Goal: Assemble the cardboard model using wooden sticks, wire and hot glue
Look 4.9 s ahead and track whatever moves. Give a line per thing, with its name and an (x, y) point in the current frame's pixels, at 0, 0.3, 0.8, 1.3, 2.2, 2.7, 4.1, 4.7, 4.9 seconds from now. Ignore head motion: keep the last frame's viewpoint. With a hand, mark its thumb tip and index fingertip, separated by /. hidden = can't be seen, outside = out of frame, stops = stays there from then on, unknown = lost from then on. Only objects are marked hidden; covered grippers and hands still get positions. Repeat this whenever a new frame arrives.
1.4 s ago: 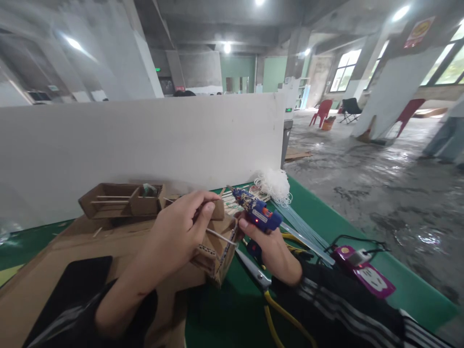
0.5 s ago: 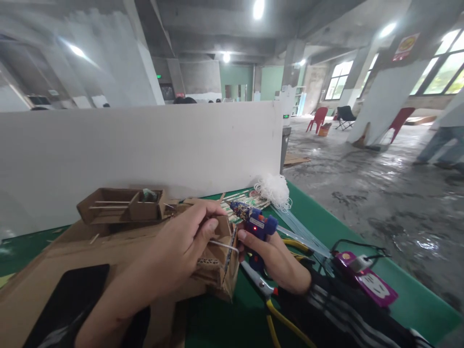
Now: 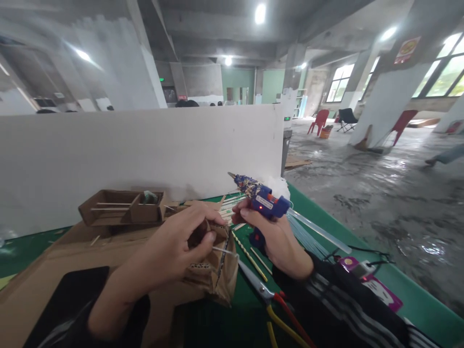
blue hot glue gun: (262, 199) (252, 206) (252, 208) (253, 208) (281, 246) (275, 252) (274, 257) stops
left hand: (212, 228)/(223, 226) (211, 228)/(219, 230) (215, 229)/(221, 228) (215, 228)/(226, 225) (213, 227)/(225, 225) (213, 227)/(229, 222) stops
right hand: (240, 209)/(239, 210) (230, 218)/(227, 219) (231, 219)/(228, 221) (233, 218)/(231, 222) (257, 254)/(258, 271) (255, 265)/(262, 275) (251, 265)/(267, 275) (255, 263)/(268, 279) (253, 267)/(269, 277)

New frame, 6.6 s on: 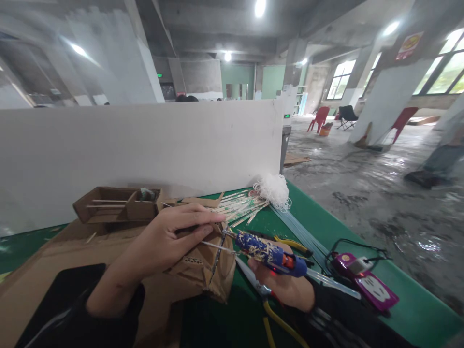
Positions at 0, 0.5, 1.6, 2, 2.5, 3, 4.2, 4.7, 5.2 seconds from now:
left hand: (210, 226)/(228, 218) (211, 225)/(229, 217) (209, 224)/(208, 222) stops
right hand: (247, 260)/(264, 272) (248, 261)/(264, 272) (247, 261)/(257, 270) (249, 260)/(256, 271) (248, 259)/(247, 266) (249, 258)/(248, 266) (250, 255)/(249, 268) (251, 255)/(255, 272) (251, 252)/(251, 267)

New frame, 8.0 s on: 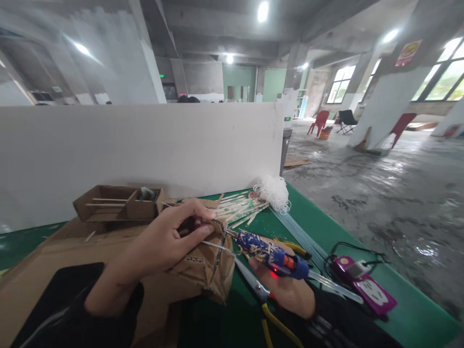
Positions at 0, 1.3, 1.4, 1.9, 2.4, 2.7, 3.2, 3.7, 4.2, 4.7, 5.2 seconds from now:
blue hot glue gun: (274, 255) (275, 254) (274, 254) (274, 255) (273, 255) (273, 256) (273, 257) (273, 257) (274, 257) (273, 256) (272, 236)
right hand: (251, 259)/(253, 273) (251, 258)/(261, 279) (252, 258)/(260, 278) (249, 258)/(257, 276) (249, 260)/(253, 274) (249, 260)/(254, 274) unknown

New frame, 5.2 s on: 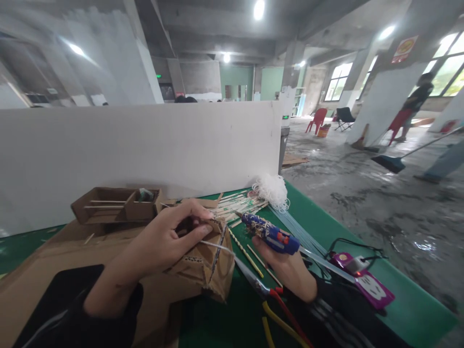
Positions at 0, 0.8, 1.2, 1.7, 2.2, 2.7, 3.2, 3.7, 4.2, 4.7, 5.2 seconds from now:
blue hot glue gun: (270, 234) (287, 210) (285, 209) (286, 209) (287, 214) (292, 220) (281, 227) (277, 237) (279, 242) (281, 246) (285, 241)
right hand: (251, 241)/(266, 254) (264, 216)/(264, 230) (263, 216)/(263, 230) (262, 217)/(262, 231) (262, 219)/(261, 232) (262, 220)/(261, 234) (257, 230)/(254, 243) (254, 243)/(251, 257) (253, 245)/(251, 259) (254, 246)/(251, 259) (257, 240)/(255, 254)

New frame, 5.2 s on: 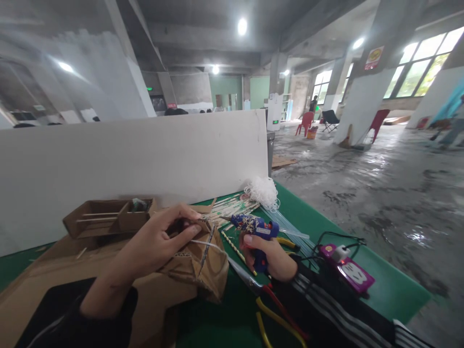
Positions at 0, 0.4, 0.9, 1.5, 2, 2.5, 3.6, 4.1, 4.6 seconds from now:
blue hot glue gun: (256, 228) (255, 231) (260, 226) (267, 220) (287, 189) (300, 195) (301, 206) stops
right hand: (242, 236)/(242, 250) (241, 242)/(242, 254) (246, 234)/(244, 248) (252, 222)/(249, 236) (295, 182)/(301, 196) (297, 190)/(298, 188) unknown

